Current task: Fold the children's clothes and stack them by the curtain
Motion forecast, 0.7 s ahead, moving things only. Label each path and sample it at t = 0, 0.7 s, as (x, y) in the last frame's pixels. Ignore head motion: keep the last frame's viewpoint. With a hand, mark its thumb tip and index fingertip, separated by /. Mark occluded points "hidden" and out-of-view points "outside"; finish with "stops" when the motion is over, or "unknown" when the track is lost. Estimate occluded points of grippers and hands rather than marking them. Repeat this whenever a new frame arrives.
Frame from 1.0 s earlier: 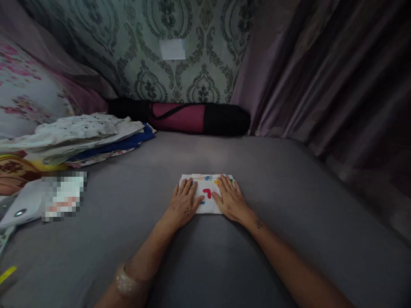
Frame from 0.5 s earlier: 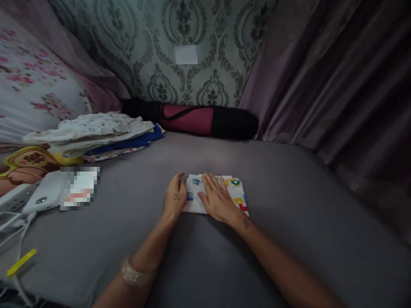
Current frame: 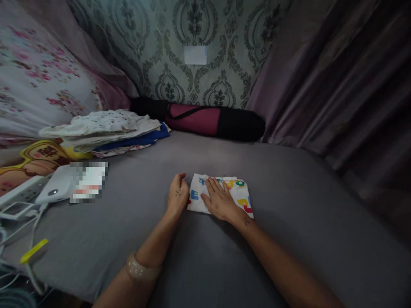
right hand: (202, 194)/(206, 181) (185, 194)/(189, 181)

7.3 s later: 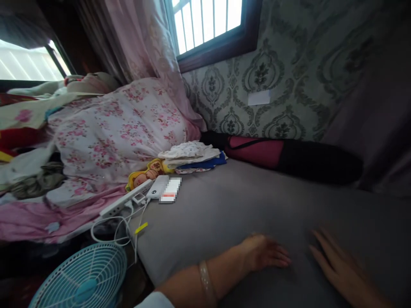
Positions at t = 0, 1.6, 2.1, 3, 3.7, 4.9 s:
white baby shirt with hippo print: (185, 150) (190, 148) (208, 182) (255, 257) (269, 272) (275, 280)
left hand: (281, 243)/(284, 248) (181, 133)/(178, 136) (208, 132)/(203, 139) (252, 250)/(252, 240) (242, 248)/(245, 231) (246, 257)/(253, 235)
right hand: (313, 250)/(311, 233) (283, 260)/(282, 242) (285, 261)/(283, 243) (270, 279)/(265, 273) (304, 286)/(304, 283) (343, 290)/(304, 284)

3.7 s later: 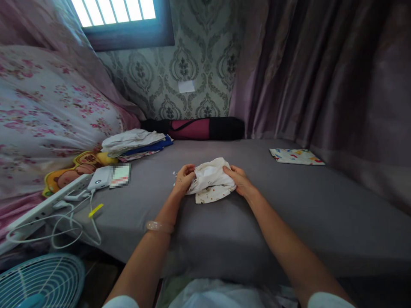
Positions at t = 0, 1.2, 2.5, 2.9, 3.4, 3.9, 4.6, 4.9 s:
white baby shirt with hippo print: (211, 181) (215, 183) (222, 146) (220, 146) (217, 139) (219, 119) (226, 138) (222, 134)
left hand: (195, 175)/(195, 167) (199, 180)/(200, 169) (199, 130)/(196, 127) (200, 125)/(193, 125) (200, 116)/(199, 121) (200, 106)/(200, 111) (206, 113)/(205, 116) (206, 115)/(204, 118)
right hand: (222, 167)/(224, 170) (233, 159)/(224, 171) (239, 116)/(238, 123) (238, 122)/(239, 124) (237, 113)/(235, 120) (239, 96)/(237, 102) (238, 113)/(237, 118) (237, 114)/(236, 119)

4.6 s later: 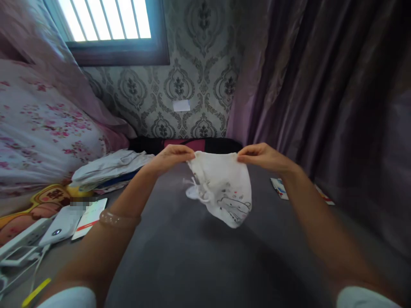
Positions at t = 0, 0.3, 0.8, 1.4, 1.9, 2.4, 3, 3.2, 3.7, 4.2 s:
white baby shirt with hippo print: (222, 186) (217, 177) (216, 176) (216, 182) (210, 217) (211, 221) (209, 214) (208, 214) (208, 209) (206, 209)
left hand: (197, 158)/(196, 158) (197, 156)/(196, 158) (195, 153)/(195, 154) (188, 163)/(192, 157) (193, 177)/(193, 179) (196, 189)/(196, 190) (195, 185)/(194, 186) (193, 180)/(192, 186) (166, 204)/(164, 204) (153, 197)/(161, 193)
right hand: (237, 160)/(236, 162) (236, 159)/(235, 161) (235, 149)/(233, 153) (244, 158)/(240, 157) (231, 175)/(231, 178) (225, 189)/(226, 191) (224, 186)/(224, 187) (225, 184)/(226, 188) (243, 193)/(239, 191) (206, 197)/(203, 195)

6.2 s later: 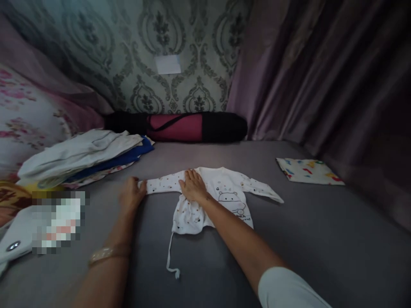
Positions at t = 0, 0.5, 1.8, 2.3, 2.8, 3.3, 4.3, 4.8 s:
right hand: (180, 180)/(185, 171) (265, 172)/(258, 173) (271, 188)/(273, 188) (274, 180)/(275, 181) (286, 193)/(287, 192) (259, 179)/(255, 179) (208, 218)/(209, 212) (215, 209)/(212, 209)

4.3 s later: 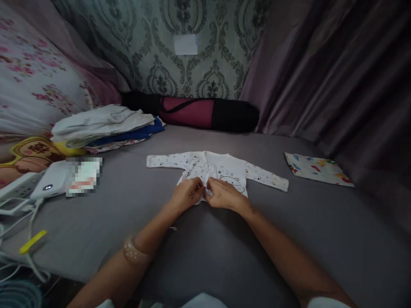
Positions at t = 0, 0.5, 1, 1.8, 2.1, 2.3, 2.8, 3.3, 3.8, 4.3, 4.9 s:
left hand: (202, 188)/(202, 189) (202, 189)/(201, 192) (211, 183)/(212, 187) (180, 189)/(176, 193) (187, 200)/(179, 199) (187, 196)/(182, 198) (190, 190)/(184, 185) (183, 193)/(183, 193) (183, 195)/(183, 193) (206, 166)/(208, 167) (204, 168)/(205, 169)
right hand: (206, 194)/(207, 190) (214, 187)/(211, 187) (215, 178)/(213, 180) (211, 191)/(213, 198) (240, 186)/(240, 192) (246, 202)/(244, 200) (243, 207)/(241, 200) (246, 208)/(242, 202) (250, 211)/(246, 211) (216, 162)/(212, 161) (215, 166)/(213, 165)

